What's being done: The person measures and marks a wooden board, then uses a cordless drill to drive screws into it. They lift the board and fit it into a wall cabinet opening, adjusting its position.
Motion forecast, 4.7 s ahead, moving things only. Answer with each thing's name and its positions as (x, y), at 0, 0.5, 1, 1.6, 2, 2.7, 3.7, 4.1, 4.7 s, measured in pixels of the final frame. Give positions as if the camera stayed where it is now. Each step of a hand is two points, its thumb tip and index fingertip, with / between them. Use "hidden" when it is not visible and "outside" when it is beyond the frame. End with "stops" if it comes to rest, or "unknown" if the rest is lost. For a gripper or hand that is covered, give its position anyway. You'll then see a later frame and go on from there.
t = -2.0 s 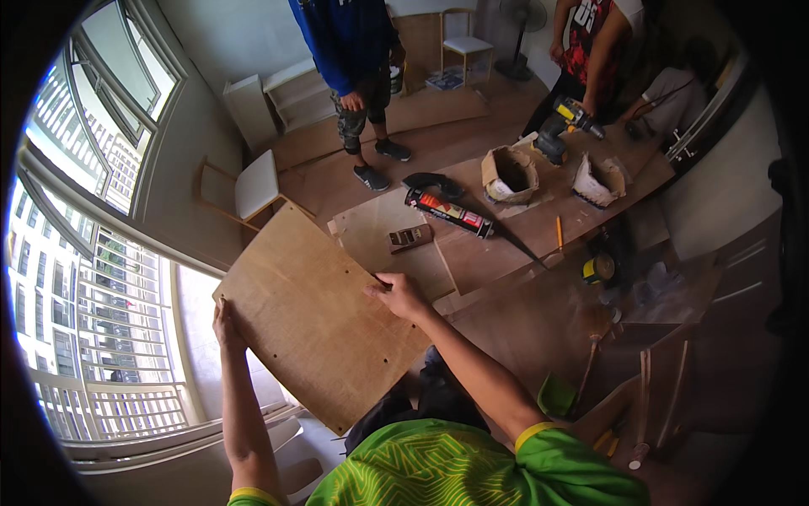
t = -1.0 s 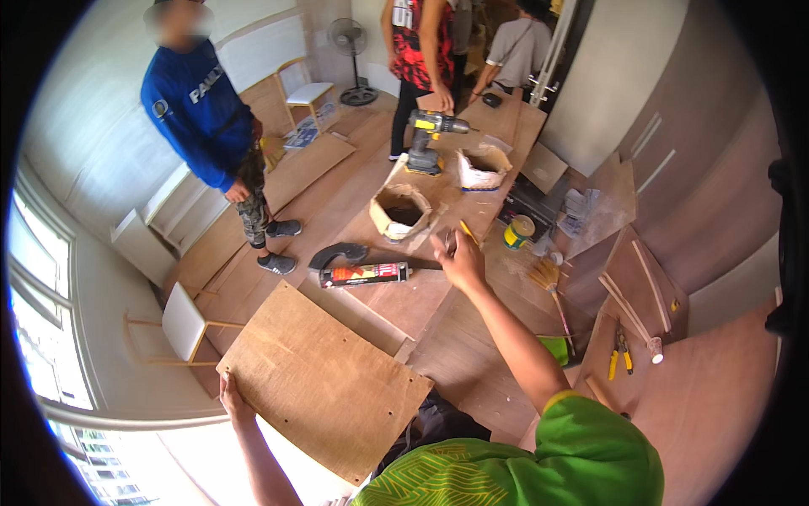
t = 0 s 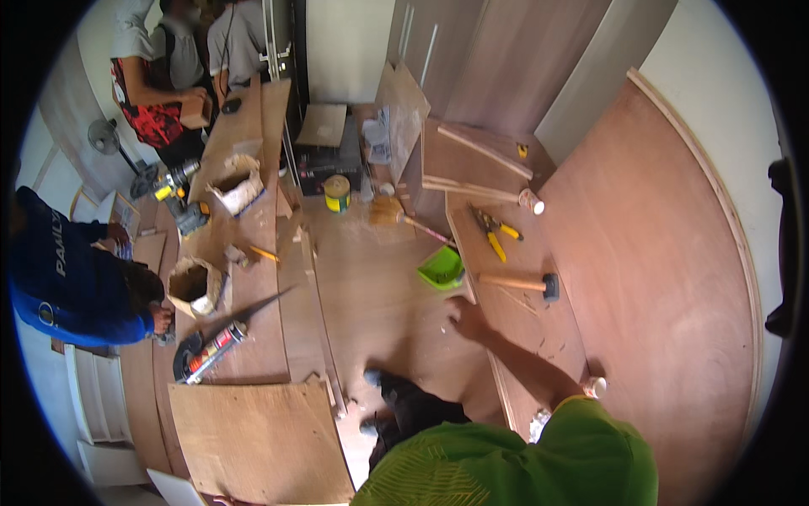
long wooden strip: (485, 151) (485, 151) (511, 169) (521, 116) (440, 222) (238, 474) (270, 467) (267, 460) (272, 474)
orange pencil: (264, 253) (264, 253) (264, 253) (264, 253) (264, 253) (273, 225) (383, 489) (354, 460) (364, 474)
left hand: (213, 456)/(219, 446) (229, 418)/(231, 416) (449, 329)/(451, 317) (499, 256)/(497, 253) (364, 239)/(378, 242) (302, 461)/(281, 479) (373, 487)/(375, 488) (360, 457)/(350, 472) (361, 476)/(355, 489)
right hand: (449, 317)/(447, 300) (518, 228)/(521, 223) (476, 164)/(482, 153) (524, 123)/(528, 107) (466, 217)/(444, 207) (279, 232)/(278, 222) (231, 449)/(220, 451) (182, 457)/(179, 454) (180, 467)/(178, 465)

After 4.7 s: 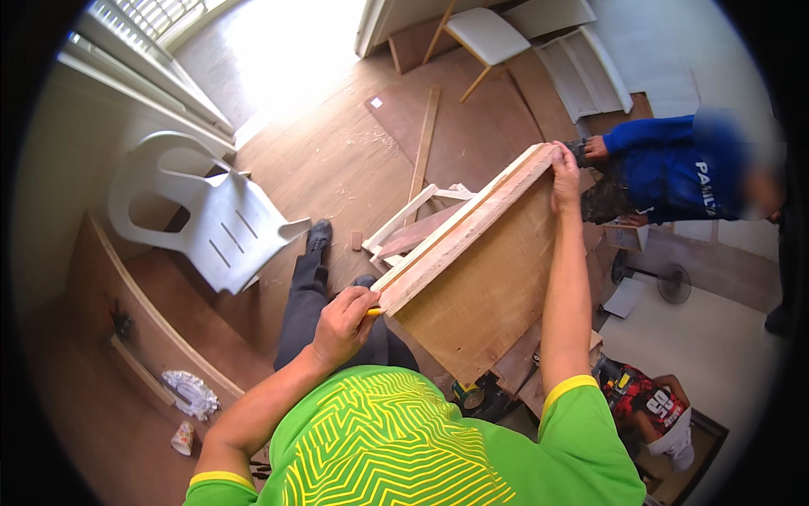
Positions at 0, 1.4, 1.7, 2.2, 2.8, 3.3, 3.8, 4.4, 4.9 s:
orange pencil: (373, 311) (363, 309) (364, 305) (362, 306) (356, 306) (356, 305) (357, 303) (363, 281) (421, 240)
left hand: (376, 311)/(377, 294) (372, 312)/(371, 298) (371, 309)/(372, 295) (372, 310)/(370, 296) (369, 306)/(369, 297) (367, 303)/(370, 295) (367, 304)/(369, 297) (374, 295)/(378, 281) (434, 270)/(415, 249)

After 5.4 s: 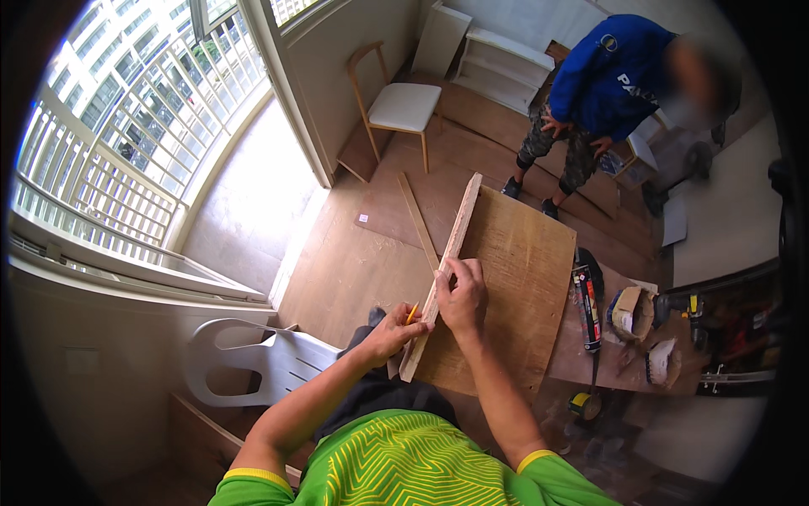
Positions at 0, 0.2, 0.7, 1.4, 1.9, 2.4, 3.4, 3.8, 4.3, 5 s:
long wooden strip: (442, 273) (443, 273) (448, 267) (457, 242) (425, 273) (429, 276) (421, 282) (431, 283) (431, 279) (441, 291)
orange pencil: (412, 314) (411, 314) (338, 228) (475, 165) (476, 138) (546, 195) (415, 372) (435, 331) (486, 312) (464, 362)
left hand: (431, 326)/(421, 320) (425, 324)/(419, 322) (345, 235)/(346, 243) (484, 169)/(473, 178) (478, 142)/(473, 149) (550, 198)/(547, 201) (413, 370)/(410, 381) (434, 328)/(428, 340) (501, 322)/(489, 325) (465, 352)/(463, 357)
right hand: (442, 272)/(450, 260) (439, 278)/(446, 265) (444, 292)/(451, 277) (439, 287)/(457, 278) (398, 305)/(401, 307) (426, 299)/(429, 304) (425, 296)/(421, 303) (433, 296)/(431, 303) (434, 299)/(431, 305) (447, 294)/(443, 303)

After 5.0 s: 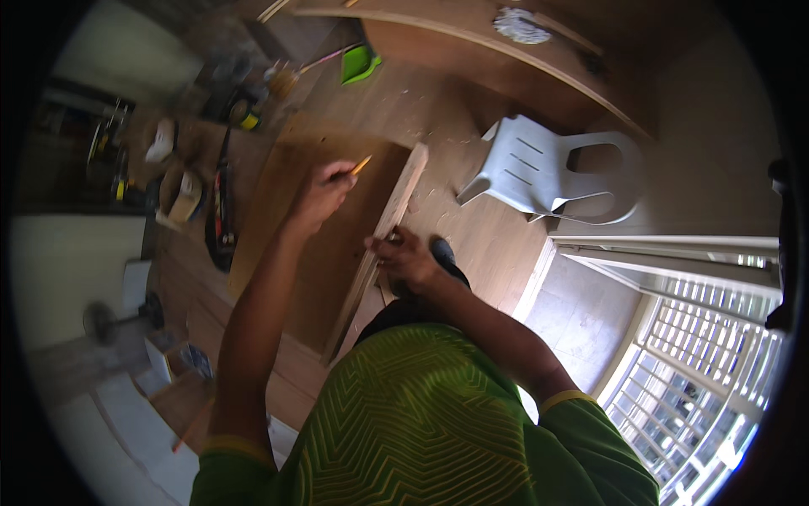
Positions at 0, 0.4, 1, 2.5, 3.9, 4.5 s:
long wooden strip: (377, 247) (360, 265) (363, 261) (342, 296) (513, 106) (443, 81)
orange pencil: (358, 167) (330, 200) (359, 160) (381, 395) hidden (383, 331)
left hand: (356, 178)/(358, 173) (322, 212)/(328, 203) (353, 172)/(352, 163) (379, 403)/(380, 407) (435, 346)/(438, 350) (400, 329)/(404, 331)
right hand: (370, 243)/(376, 234) (374, 236)/(379, 233) (377, 236)/(381, 230) (427, 233)/(418, 232) (534, 93)/(524, 95) (493, 51)/(482, 57)

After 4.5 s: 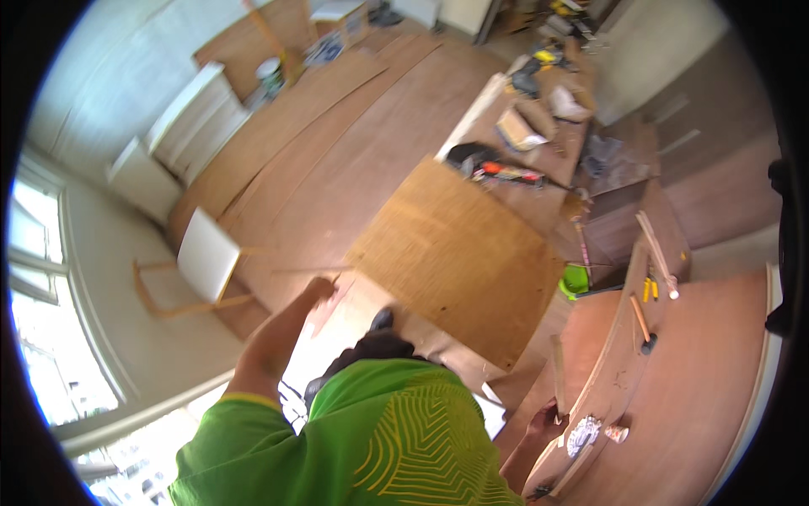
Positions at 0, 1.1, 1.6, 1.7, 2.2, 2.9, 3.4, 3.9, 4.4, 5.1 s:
square plywood board: (455, 259) (455, 259) (455, 259) (455, 259) (455, 259) (455, 259) (463, 260) (427, 251) (421, 261) (449, 260)
long wooden strip: (559, 386) (596, 404) (603, 399) (604, 398) (613, 396) stops
orange pencil: (334, 280) hidden (419, 359) (431, 373) (429, 363) (490, 361) (531, 388) (594, 418) hidden hidden
left hand: (334, 297)/(331, 300) (263, 281)/(264, 283) (413, 365)/(415, 356) (428, 381)/(430, 372) (424, 372)/(426, 364) (482, 364)/(484, 355) (469, 345)/(467, 340) (376, 296)/(369, 304) (383, 303)/(387, 305) (417, 324)/(405, 310)
right hand: (568, 414)/(564, 405) (589, 383)/(600, 388) (595, 382)/(608, 387) (593, 382)/(608, 388) (589, 394)/(608, 394) (502, 364)/(509, 345) (535, 400)/(536, 395) (586, 416)/(586, 420) (586, 419)/(584, 421) (623, 369)/(628, 368)

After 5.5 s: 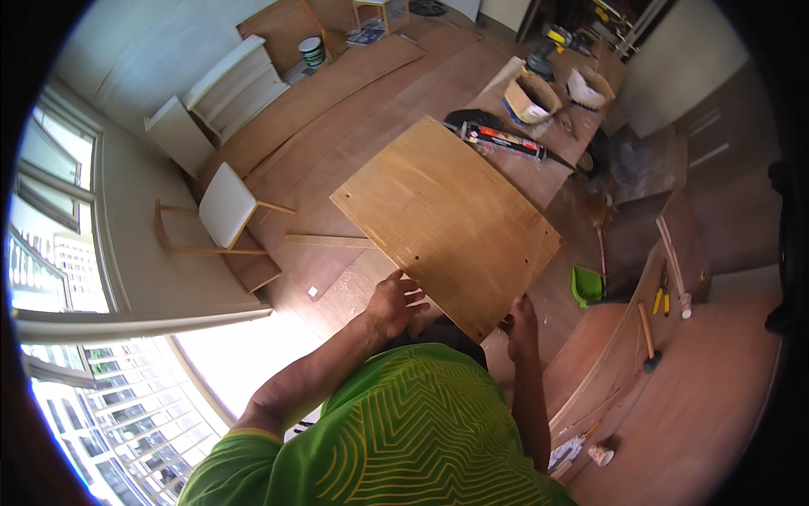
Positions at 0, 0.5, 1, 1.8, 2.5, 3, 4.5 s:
square plywood board: (446, 224) (445, 224) (440, 230) (438, 229) (463, 218) stops
left hand: (413, 282)/(411, 269) (411, 286)/(412, 277) (388, 293)/(384, 284) (384, 282)/(378, 284) (417, 283)/(410, 286) (494, 246)/(486, 247) (581, 242)/(578, 241)
right hand: (517, 303)/(522, 291) (512, 304)/(512, 301) (546, 273)/(542, 272) (572, 262)/(569, 262) (556, 178)/(557, 186) (561, 171)/(562, 179) (617, 129)/(629, 111)

